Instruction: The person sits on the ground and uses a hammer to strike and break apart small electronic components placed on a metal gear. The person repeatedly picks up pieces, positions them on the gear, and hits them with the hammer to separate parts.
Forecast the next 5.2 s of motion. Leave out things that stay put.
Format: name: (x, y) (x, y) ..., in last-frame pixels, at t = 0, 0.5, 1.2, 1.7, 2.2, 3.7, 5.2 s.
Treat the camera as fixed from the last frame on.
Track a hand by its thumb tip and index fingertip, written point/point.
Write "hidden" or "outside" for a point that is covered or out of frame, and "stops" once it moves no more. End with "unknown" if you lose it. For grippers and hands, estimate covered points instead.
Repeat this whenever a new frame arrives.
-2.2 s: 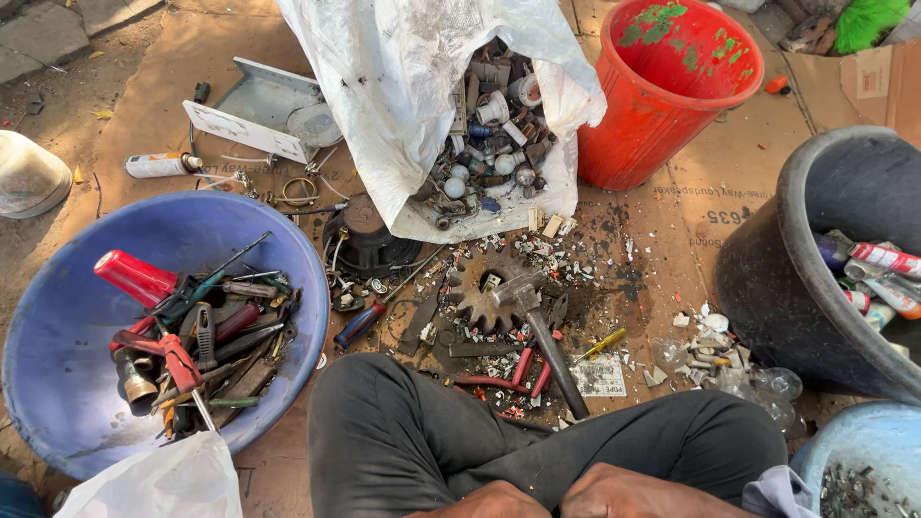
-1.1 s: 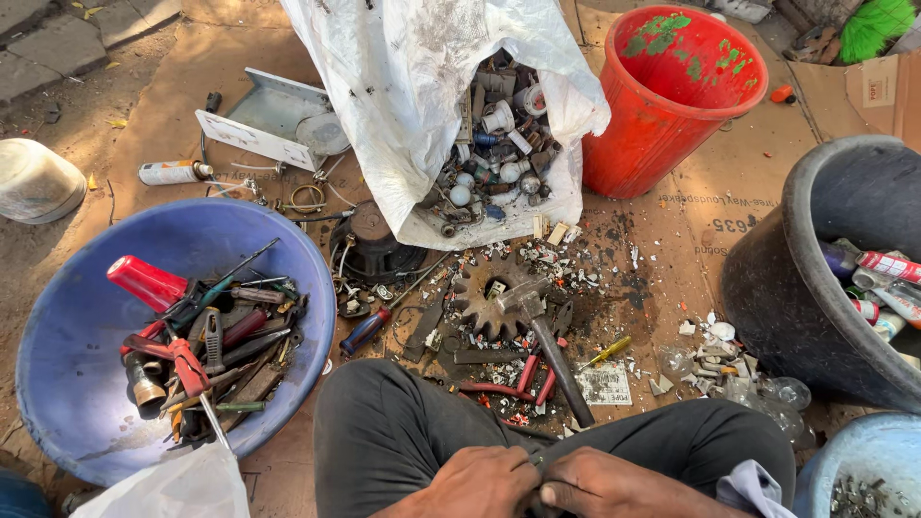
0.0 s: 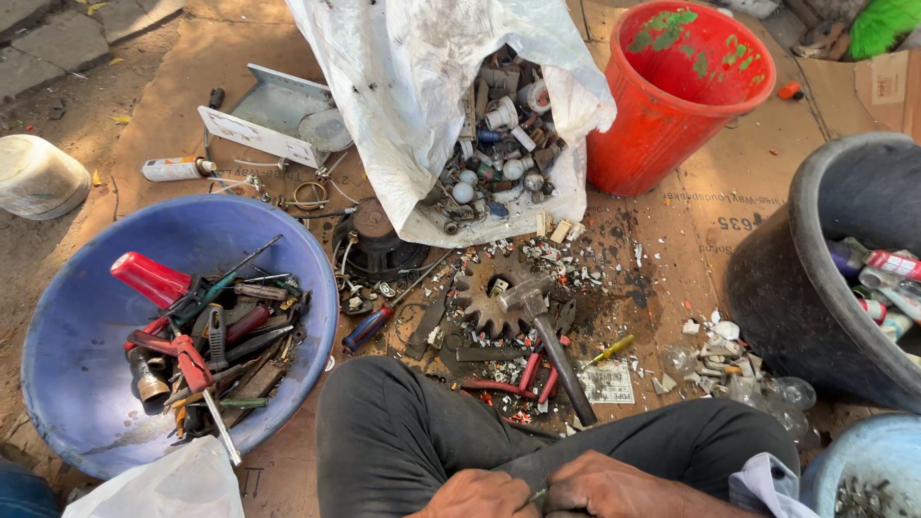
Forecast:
hammer with dark handle: (551, 341) (551, 341) (530, 325) (515, 312) (500, 325) (518, 342) (534, 336)
small electrical component: (538, 496) (498, 344) (473, 316) (469, 317) (469, 322) (475, 326) (490, 326)
left hand: (519, 517)/(518, 511) (489, 340)/(490, 334) (470, 319)/(473, 323) (470, 321)/(472, 321) (470, 321)/(472, 321) (483, 333)/(486, 331) (491, 323)/(494, 316)
right hand: outside/(572, 515) (530, 344)/(520, 328) (523, 331)/(537, 327) (508, 323)/(525, 299) (494, 330)/(515, 299) (510, 340)/(505, 320) (524, 335)/(521, 331)

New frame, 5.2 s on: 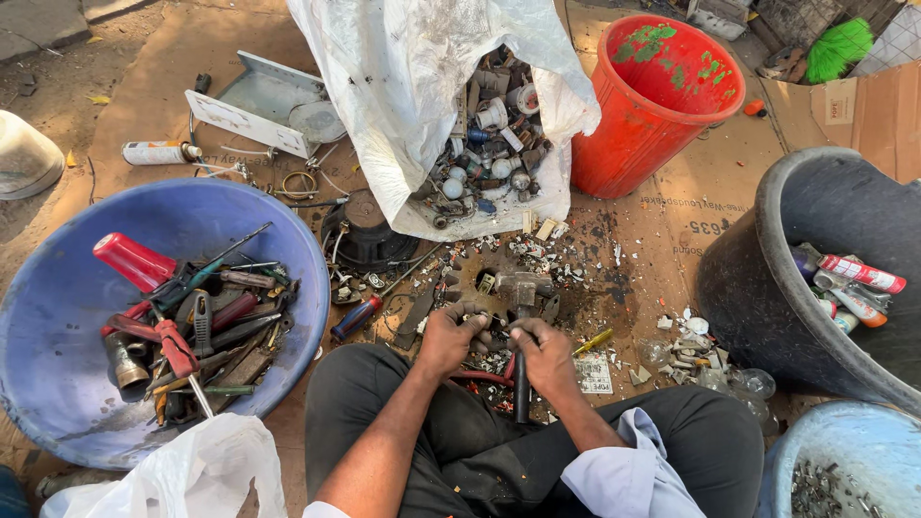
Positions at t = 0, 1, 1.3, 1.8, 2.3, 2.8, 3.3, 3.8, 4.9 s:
small electrical component: (484, 322) hidden hidden hidden (474, 289) (509, 336) (492, 319) (464, 305) (464, 303)
left hand: (484, 319)/(487, 313) (433, 296)/(442, 293) (417, 304)/(417, 297) (399, 297)/(404, 283) (455, 298)/(465, 275) (497, 334)/(501, 301) (478, 329)/(478, 323) (455, 324)/(450, 312) (452, 317)/(452, 311)
right hand: (517, 332)/(514, 328) (486, 302)/(492, 281) (380, 245)/(385, 238) (392, 241)/(399, 231) (796, 443)/(796, 431) (519, 333)/(515, 325) (526, 338)/(536, 315) (518, 335)/(522, 331) (509, 331)/(529, 300)

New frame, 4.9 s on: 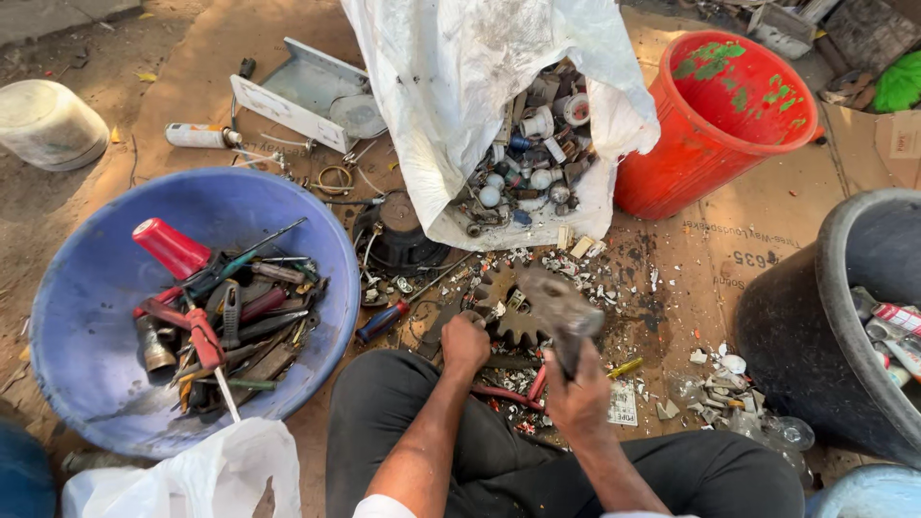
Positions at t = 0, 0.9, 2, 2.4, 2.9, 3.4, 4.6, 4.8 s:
hammer with dark handle: (570, 345) (559, 335) (558, 329) (537, 338) (537, 332) (533, 337) (564, 341) (568, 343)
left hand: (479, 325)/(479, 319) (479, 325)/(480, 322) (482, 334)/(477, 337) (483, 330)/(480, 332) (485, 328)/(476, 337) (481, 326)/(482, 326) (478, 307)/(480, 308) (469, 295)/(473, 298)
right hand: (543, 351)/(566, 320) (547, 350)/(563, 326) (550, 344)/(562, 342) (533, 352)/(552, 347) (534, 346)/(552, 342) (529, 350)/(548, 350) (541, 351)/(563, 328) (515, 366)/(519, 348)

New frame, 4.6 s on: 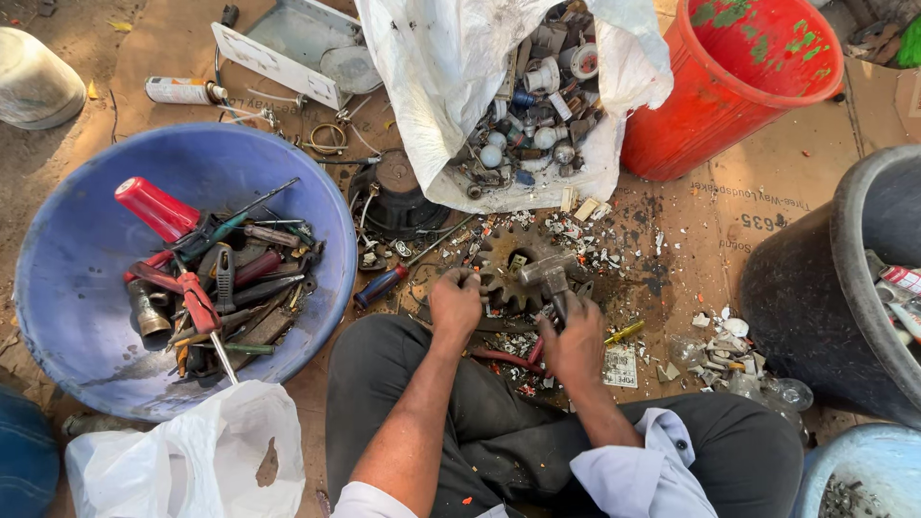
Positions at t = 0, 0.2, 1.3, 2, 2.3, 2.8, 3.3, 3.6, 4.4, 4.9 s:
small electrical component: (476, 282) (473, 275) (476, 277) (475, 288) (491, 291) (529, 321) (530, 320) (530, 321) (535, 312) (533, 319)
left hand: (475, 276)/(477, 277) (465, 263)/(470, 266) (470, 263)/(472, 265) (461, 278)/(472, 274) (492, 287)/(494, 285) (523, 322)/(528, 319) (525, 322)/(526, 324) (524, 325)/(526, 325) (525, 316)/(529, 315) (526, 317)/(529, 313)
right hand: (539, 320)/(563, 297) (512, 335)/(517, 317) (761, 395)/(767, 408) (514, 334)/(506, 325) (512, 333)/(507, 324) (533, 323)/(529, 320) (537, 325)/(533, 317) (538, 327)/(536, 320) (548, 319)/(541, 314) (537, 330)/(537, 316)

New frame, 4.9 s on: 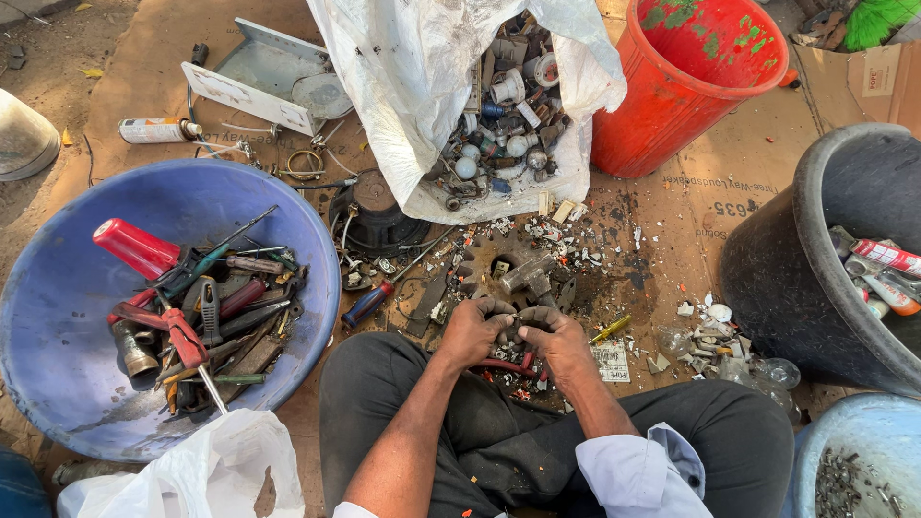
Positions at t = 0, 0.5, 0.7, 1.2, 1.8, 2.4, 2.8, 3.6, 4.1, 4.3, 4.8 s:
hammer with dark handle: (550, 304) (550, 304) (550, 304) (550, 304) (550, 304) (550, 304) (550, 304) (551, 312) (539, 317) (533, 316) (513, 314)
small electrical component: (517, 319) (519, 318) (480, 306) (489, 309) (509, 324) (501, 322) (494, 321) (479, 301) (471, 297) stops
left hand: (510, 318)/(512, 314) (513, 317)/(514, 315) (472, 280)/(501, 289) (492, 305)/(498, 291) (511, 314)/(511, 318) (503, 306)/(502, 316) (498, 306)/(500, 313) (477, 296)/(482, 294) (469, 292)/(466, 299) (468, 292)/(465, 298) (472, 295)/(468, 289)
right hand: (521, 330)/(521, 316) (526, 320)/(521, 312) (642, 348)/(643, 336) (721, 425)/(718, 413) (513, 335)/(515, 327) (510, 332)/(511, 321) (501, 336)/(501, 344) (548, 314)/(551, 307) (531, 317)/(531, 331) (524, 338)/(538, 317) (509, 337)/(522, 321)

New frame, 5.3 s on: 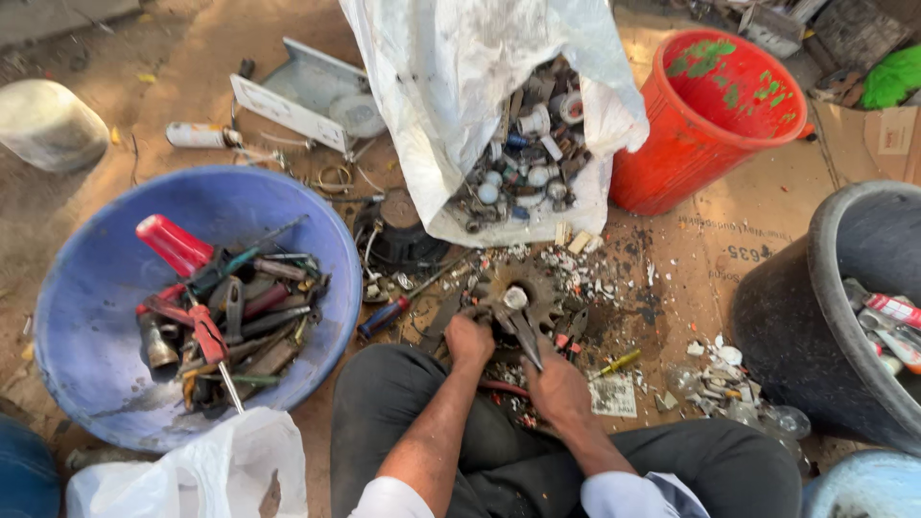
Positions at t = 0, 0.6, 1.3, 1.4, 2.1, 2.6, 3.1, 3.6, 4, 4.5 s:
hammer with dark handle: (527, 338) (522, 349) (530, 345) (535, 338) (558, 355) (555, 362) (561, 362) stops
small electrical component: (488, 317) hidden hidden hidden (484, 315) (537, 342) hidden hidden hidden (546, 351)
left hand: (485, 321)/(485, 310) (483, 324)/(478, 324) (484, 321)/(476, 320) (485, 321)/(474, 328) (482, 311)/(473, 316) (530, 340)/(531, 341) (473, 285)/(476, 288) (497, 305)/(499, 303) (509, 309)/(510, 309) (542, 342)/(544, 340)
right hand: (525, 356)/(536, 330) (525, 362)/(536, 337) (527, 360)/(539, 338) (524, 353)/(536, 330) (546, 353)/(549, 364) (541, 344)/(542, 345) (533, 377)/(526, 384) (554, 370)/(544, 366) (634, 414)/(602, 394) (556, 364)/(555, 353)

